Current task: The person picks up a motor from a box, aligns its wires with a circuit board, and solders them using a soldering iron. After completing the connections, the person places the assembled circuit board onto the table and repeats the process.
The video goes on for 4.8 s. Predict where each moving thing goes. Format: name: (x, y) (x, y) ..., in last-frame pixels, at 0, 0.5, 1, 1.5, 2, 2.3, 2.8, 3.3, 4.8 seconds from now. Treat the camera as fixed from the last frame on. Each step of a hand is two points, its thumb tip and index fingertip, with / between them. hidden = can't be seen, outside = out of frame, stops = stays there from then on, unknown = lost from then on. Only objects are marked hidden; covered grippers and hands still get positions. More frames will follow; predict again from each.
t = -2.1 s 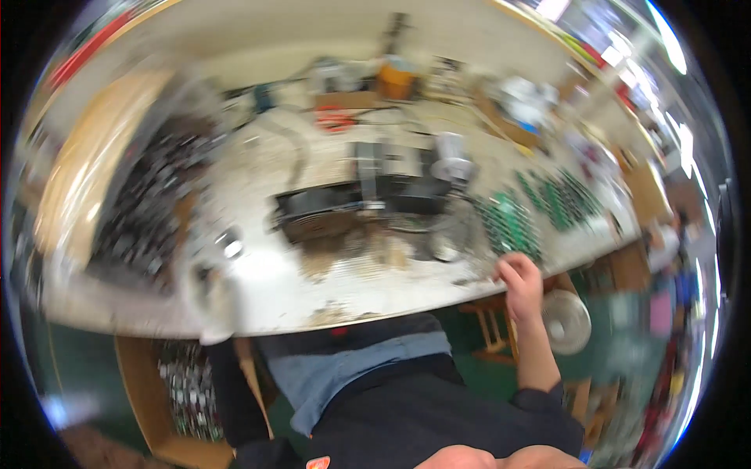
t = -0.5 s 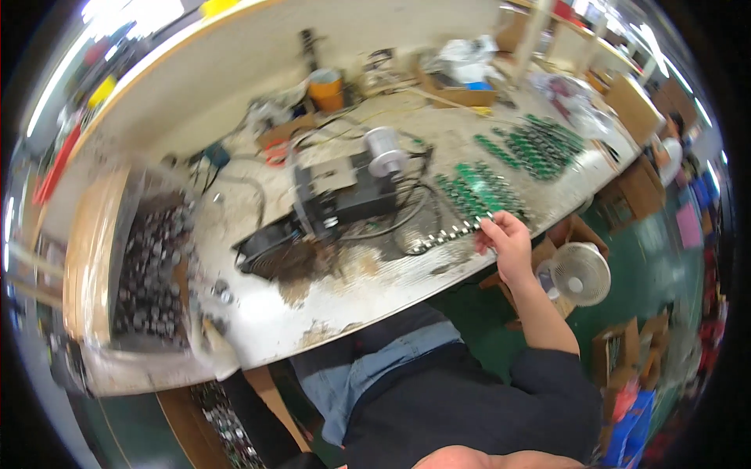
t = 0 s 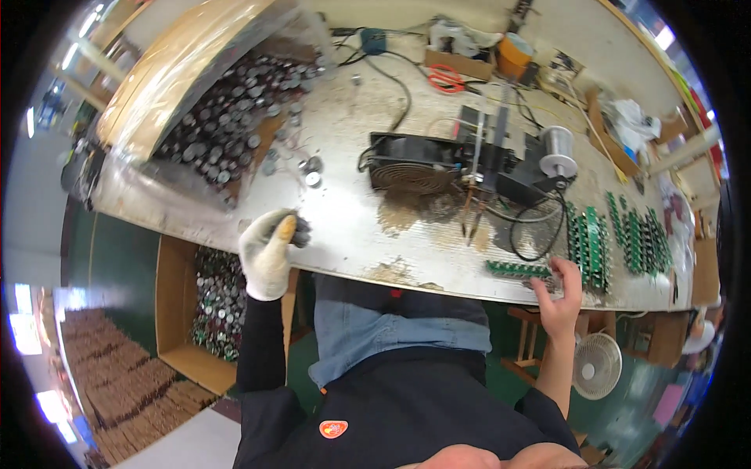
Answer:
green circuit board strip: (519, 270) (506, 270) (508, 272) (455, 290) (455, 290) (457, 289) (453, 293) (456, 292) (478, 258)
small silver wired motor: (302, 227) (341, 228) (379, 229) (395, 239) hidden hidden hidden hidden (428, 235)
small silver wired motor: (313, 179) (313, 179) (313, 179) (313, 179) (313, 179) (313, 179) (313, 179) (313, 179) (329, 238)
left hand: (290, 221)/(295, 212) (332, 217)/(339, 212) (410, 243)/(408, 242) (440, 256)/(439, 256) (447, 252)/(448, 256) (445, 250)/(447, 253) (447, 256)/(446, 259) (451, 257)/(449, 260) (324, 214)/(316, 206)
right hand: (539, 280)/(555, 264) (513, 281)/(515, 265) (514, 283)/(517, 262) (463, 284)/(471, 257) (463, 286)/(473, 256) (464, 285)/(474, 255) (460, 289)/(471, 257) (462, 290)/(476, 252) (473, 272)/(496, 226)

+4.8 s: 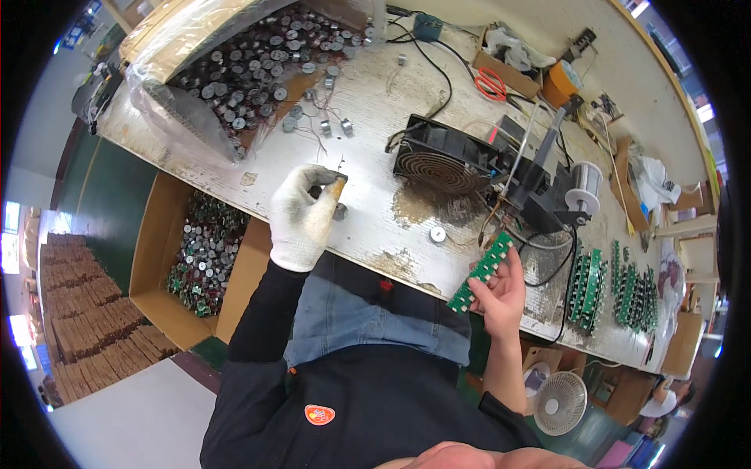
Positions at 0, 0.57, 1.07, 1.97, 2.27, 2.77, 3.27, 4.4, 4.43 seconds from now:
green circuit board strip: (481, 271) (467, 277) (463, 283) (460, 284) (461, 286) (461, 287) (461, 287) (472, 273) (472, 273)
small silver wired motor: (438, 234) (432, 235) (432, 233) (431, 233) (432, 232) hidden hidden (435, 209) (435, 208)
small silver wired motor: (339, 212) (398, 232) hidden hidden hidden hidden hidden (433, 235) (432, 234)
small silver wired motor: (347, 127) (347, 127) (347, 127) (347, 127) (347, 127) (347, 127) (347, 127) (344, 158) (342, 159)
left hand: (340, 186)/(334, 175) (431, 256)/(428, 254) (456, 264)/(449, 265) (455, 264)/(450, 266) (455, 265)/(449, 268) (459, 258)/(455, 263) (458, 258)/(455, 264) (353, 160)/(340, 156) (349, 161)/(338, 156)
right hand: (474, 283)/(506, 244) (461, 292)/(492, 248) (456, 304)/(488, 254) (453, 305)/(486, 254) (452, 305)/(485, 256) (454, 308)/(486, 256) (451, 308)/(485, 259) (468, 287)/(495, 250) (468, 287)/(494, 248)

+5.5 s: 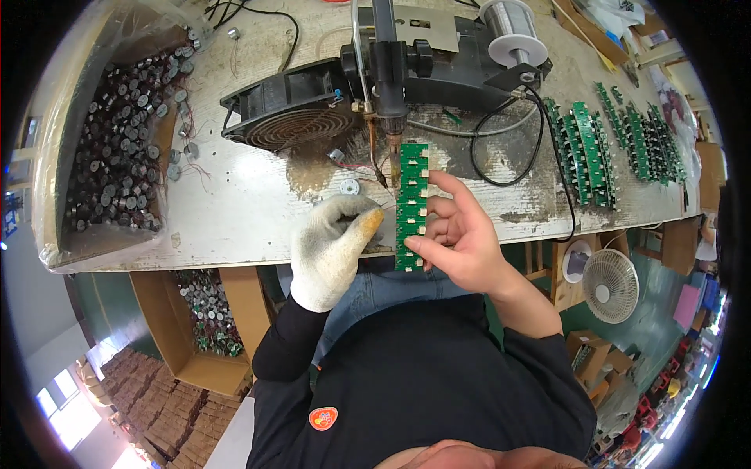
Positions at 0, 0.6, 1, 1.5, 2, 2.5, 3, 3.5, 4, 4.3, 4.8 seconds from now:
small silver wired motor: (174, 172) (174, 172) (174, 172) (174, 172) (174, 172) (174, 172) (174, 172) (178, 184) (183, 194) (191, 192) (190, 191)
small silver wired motor: (175, 156) (175, 156) (175, 156) (175, 156) (175, 156) (175, 156) (175, 156) (181, 169) (188, 182) stops
left hand: (372, 215)/(373, 212) (370, 203)/(368, 202) (367, 206)/(368, 203) (374, 211)/(374, 209) (375, 208)/(375, 209) (374, 209)/(370, 207) (180, 232)/(167, 224) (188, 168)/(186, 159) (181, 192)/(175, 182) (205, 212)/(202, 196) (207, 215)/(208, 198)

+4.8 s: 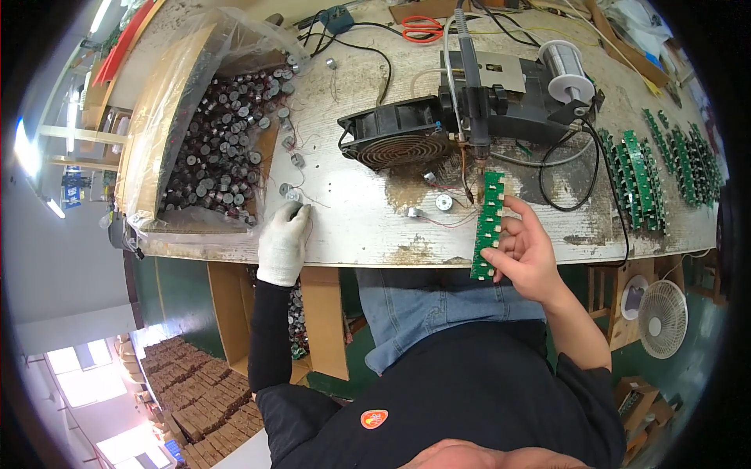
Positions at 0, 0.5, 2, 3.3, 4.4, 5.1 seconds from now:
small silver wired motor: (293, 196) (288, 222) hidden hidden hidden hidden
left hand: (304, 220)/(307, 205) (282, 220)/(285, 208) (445, 237)/(441, 235) (459, 225)/(457, 225) (464, 226)/(461, 229) (465, 229)/(463, 232)

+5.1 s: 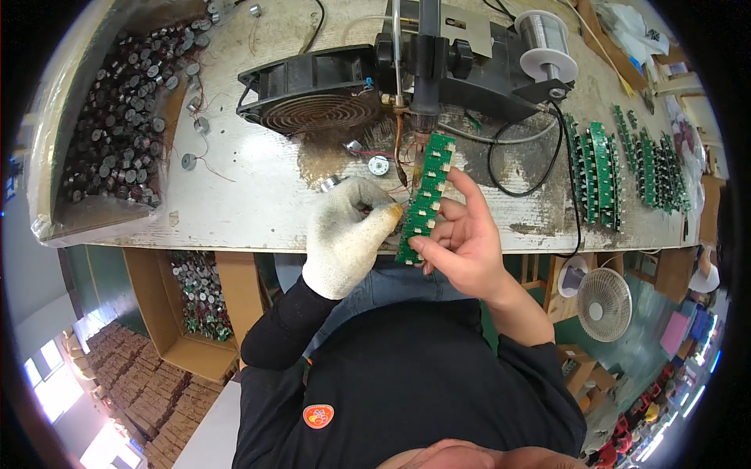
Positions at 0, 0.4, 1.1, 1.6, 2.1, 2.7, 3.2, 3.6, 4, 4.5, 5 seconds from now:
green circuit board strip: (427, 199) (426, 196) (433, 181) (431, 180) (431, 182) (425, 180) (428, 175) (431, 172) hidden hidden hidden
small silver wired motor: (330, 183) (328, 181) (354, 164) (352, 162) (352, 163) (346, 164) (350, 165) (354, 165) hidden hidden hidden
small silver wired motor: (189, 161) (189, 161) (179, 153) (199, 184) (225, 222) hidden hidden hidden hidden hidden hidden
left hand: (394, 209)/(391, 212) (386, 207)/(383, 208) (201, 172)/(199, 153) (194, 178)/(191, 169) (200, 175)/(216, 171) (357, 205)/(357, 198) (386, 203)/(386, 202) stops
right hand: (420, 244)/(445, 167) (417, 240)/(443, 165) (425, 219)/(449, 157) (423, 219)/(448, 157) (423, 220)/(448, 158) (418, 230)/(448, 156) (422, 229)/(447, 154) (424, 227)/(452, 152) unknown

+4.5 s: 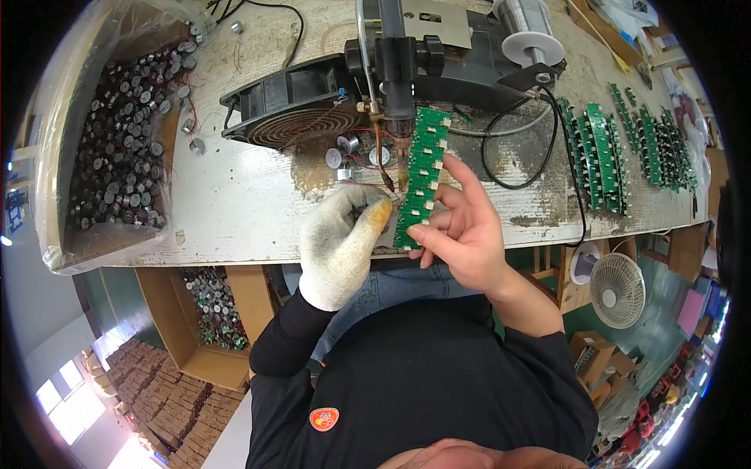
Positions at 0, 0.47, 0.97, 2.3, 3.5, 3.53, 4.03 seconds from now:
green circuit board strip: hidden hidden (422, 182) (429, 165) (426, 166) (426, 167) (425, 160)
small silver wired motor: (197, 147) (197, 147) (197, 147) (229, 183) hidden hidden hidden
left hand: (379, 209)/(381, 207) (379, 207)/(382, 202) (381, 209)/(384, 206) (209, 172)/(209, 162) (373, 213)/(379, 210) (374, 212)/(379, 210) (376, 204)/(377, 202)

